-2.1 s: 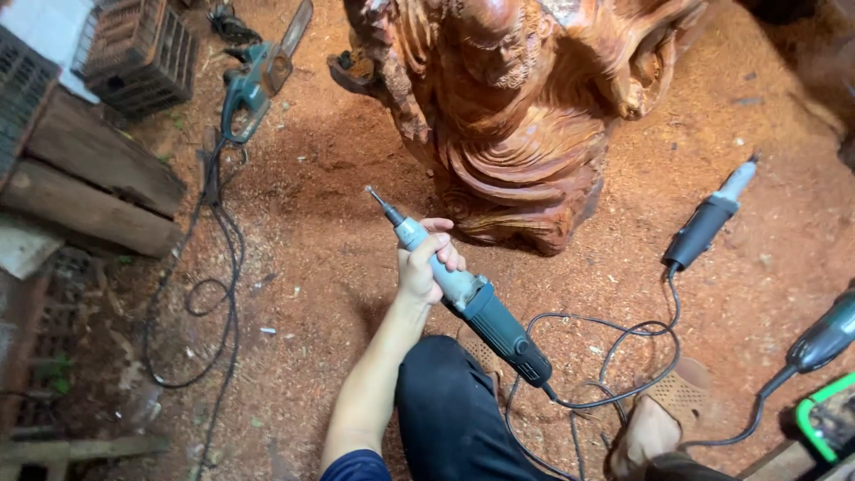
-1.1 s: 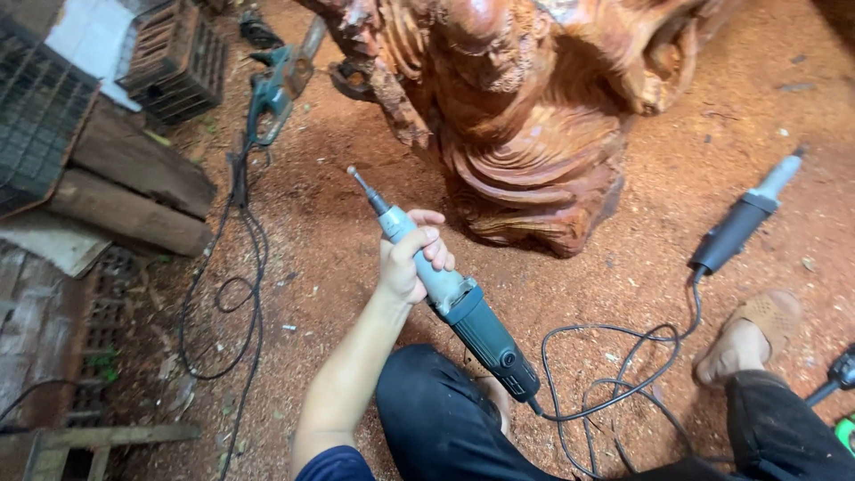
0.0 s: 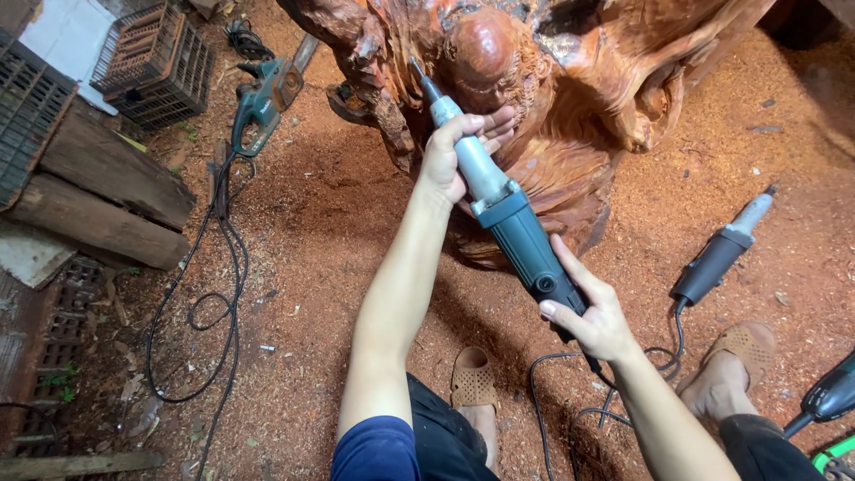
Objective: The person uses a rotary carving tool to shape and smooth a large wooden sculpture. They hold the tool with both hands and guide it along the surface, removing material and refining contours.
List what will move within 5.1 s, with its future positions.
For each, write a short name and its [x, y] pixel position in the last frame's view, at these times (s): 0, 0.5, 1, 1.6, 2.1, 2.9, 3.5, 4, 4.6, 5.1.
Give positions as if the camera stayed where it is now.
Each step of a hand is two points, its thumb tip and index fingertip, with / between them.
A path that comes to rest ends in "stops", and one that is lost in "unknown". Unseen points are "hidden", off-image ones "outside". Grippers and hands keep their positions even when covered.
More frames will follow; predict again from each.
teal and silver rotary carving tool: [504, 212] [504, 211] [504, 210] [478, 283] [486, 272] [521, 198] [519, 203] stops
left hand: [483, 121]/[485, 129] [483, 123]/[484, 129] [485, 124]/[481, 131] [478, 225]/[476, 227] [483, 215]/[476, 216] [500, 116]/[518, 108] [497, 123]/[513, 116] [495, 125]/[514, 116] [496, 127]/[511, 119] [496, 128]/[500, 127]
right hand: [542, 307]/[553, 241] [544, 304]/[553, 239] [544, 305]/[553, 241] [489, 350]/[481, 318] [501, 335]/[493, 302] [555, 293]/[573, 227] [554, 298]/[570, 231] [552, 301]/[568, 233] stops

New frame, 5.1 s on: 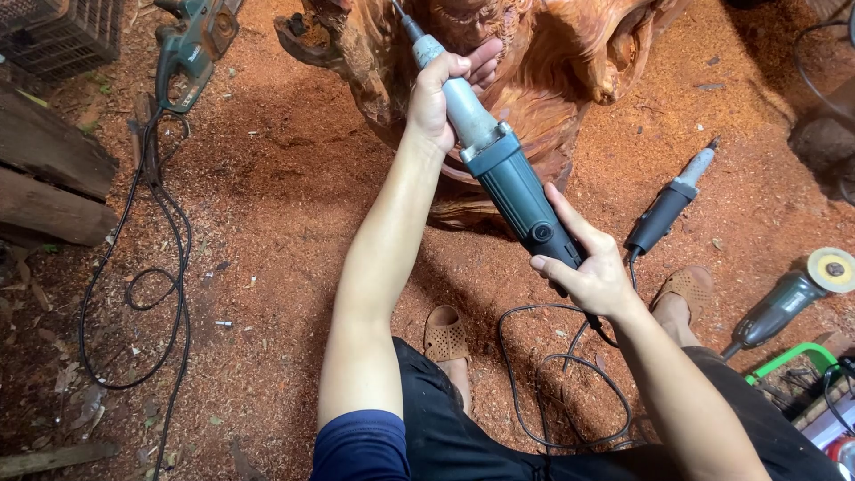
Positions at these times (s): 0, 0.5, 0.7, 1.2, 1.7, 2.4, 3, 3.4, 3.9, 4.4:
left hand: [468, 64]/[472, 62] [467, 64]/[491, 50] [467, 64]/[490, 50] [468, 64]/[491, 50] [470, 62]/[494, 48] [471, 57]/[488, 53] [470, 54]/[480, 54] [471, 52]/[470, 54] [476, 49]/[478, 46] [485, 42]/[494, 39]

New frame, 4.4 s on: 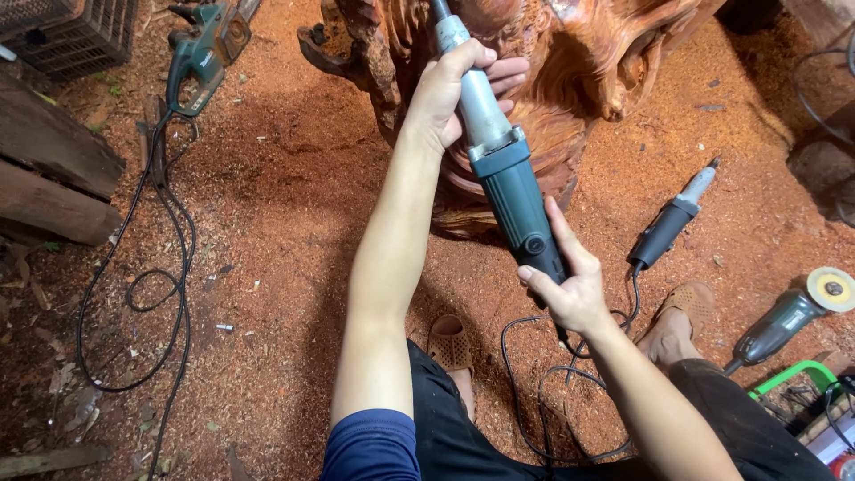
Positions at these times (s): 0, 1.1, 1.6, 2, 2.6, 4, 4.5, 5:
left hand: [493, 57]/[501, 55] [491, 39]/[494, 35] [487, 48]/[483, 52] [487, 53]/[484, 55] [490, 56]/[491, 58] [486, 57]/[505, 52] [487, 63]/[515, 44] [488, 62]/[498, 59]
right hand: [522, 271]/[553, 201] [497, 282]/[535, 203] [504, 282]/[539, 205] [509, 286]/[543, 207] [511, 287]/[545, 211] [513, 290]/[547, 212] [524, 292]/[555, 213] [528, 284]/[558, 207]

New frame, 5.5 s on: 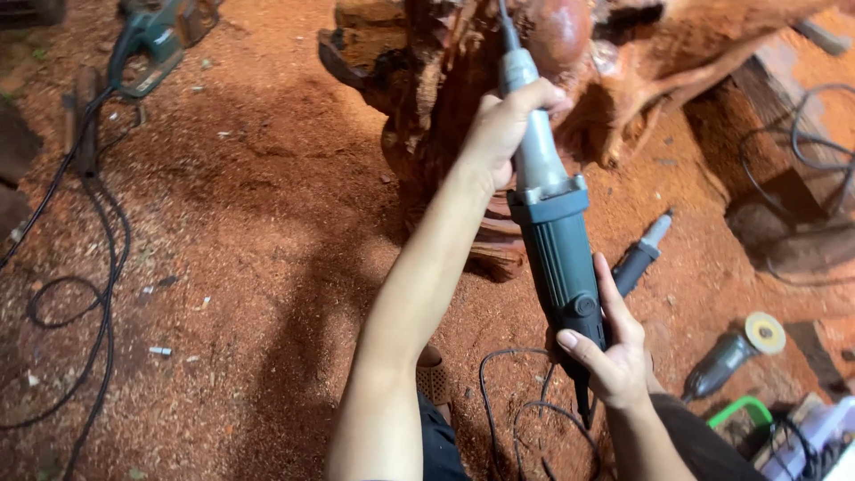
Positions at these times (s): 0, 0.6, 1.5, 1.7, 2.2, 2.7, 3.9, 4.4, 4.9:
teal and silver rotary carving tool: [550, 208] [550, 215] [544, 219] [543, 220] [543, 223] [542, 217] [541, 220] [537, 224] [534, 225]
left hand: [559, 100]/[560, 102] [542, 115]/[553, 104] [534, 125]/[525, 128] [533, 126]/[528, 128] [533, 129]/[532, 128] [534, 119]/[543, 114] [528, 124]/[519, 127] [522, 132]/[514, 134] [519, 136]/[512, 138]

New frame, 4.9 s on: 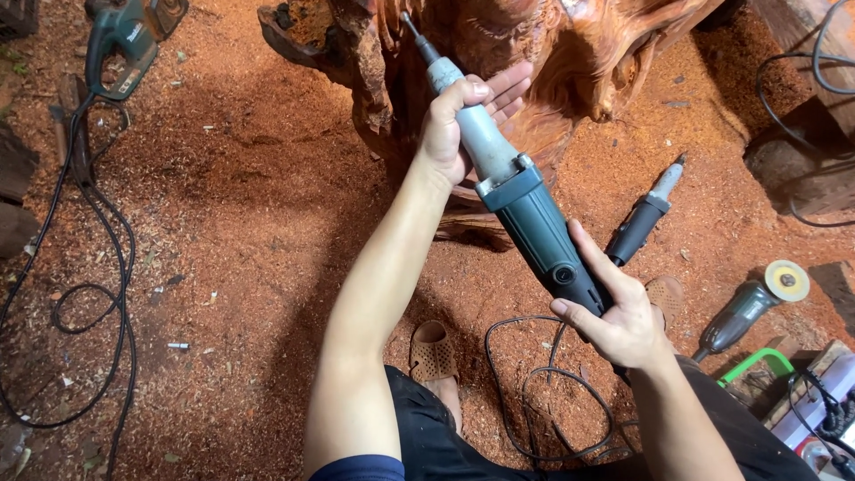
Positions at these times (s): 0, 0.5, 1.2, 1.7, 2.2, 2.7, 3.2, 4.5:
left hand: [488, 93]/[480, 96] [492, 91]/[500, 91] [494, 89]/[501, 91] [492, 93]/[497, 99] [495, 90]/[495, 95] [501, 81]/[520, 75] [505, 79]/[520, 75] [517, 72]/[513, 74]
right hand: [557, 304]/[577, 227] [553, 308]/[576, 229] [544, 309]/[571, 234] [543, 310]/[570, 235] [540, 308]/[569, 235] [542, 307]/[573, 232] [545, 306]/[577, 232] [556, 308]/[587, 230]

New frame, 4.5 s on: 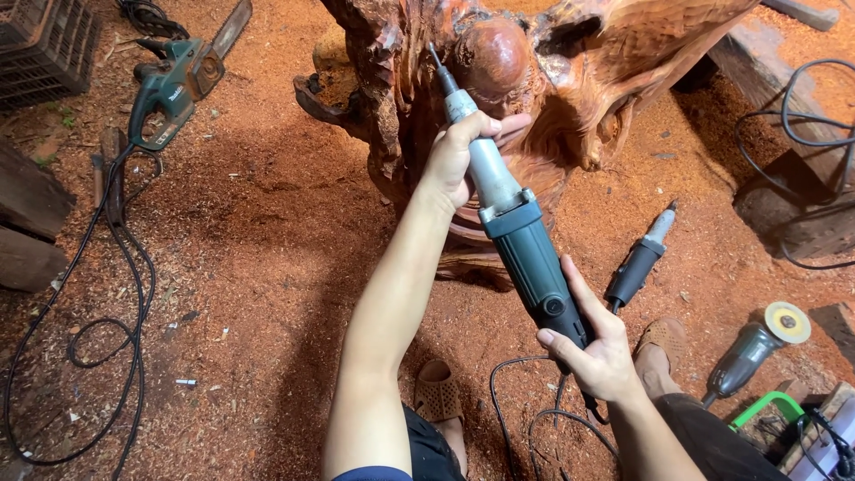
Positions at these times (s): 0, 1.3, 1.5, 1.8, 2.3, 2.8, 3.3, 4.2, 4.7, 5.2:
teal and silver rotary carving tool: [513, 220] [515, 224] [517, 222] [516, 222] [516, 223] [513, 226] [513, 226] [507, 231] [504, 280] [486, 250]
left hand: [499, 127]/[496, 128] [502, 132]/[501, 134] [505, 129]/[519, 125] [505, 126]/[513, 122] [507, 130]/[514, 130] [506, 132]/[505, 135] [499, 134]/[498, 139] [492, 149]/[486, 159] [494, 202]/[505, 187] [473, 167]/[486, 159]
right hand: [542, 333]/[568, 261] [544, 336]/[569, 266] [543, 336]/[571, 265] [542, 334]/[570, 263] [544, 337]/[572, 267] [538, 339]/[567, 268] [546, 337]/[569, 264] [543, 339]/[562, 266] [533, 370]/[547, 306] [509, 350]/[534, 286]

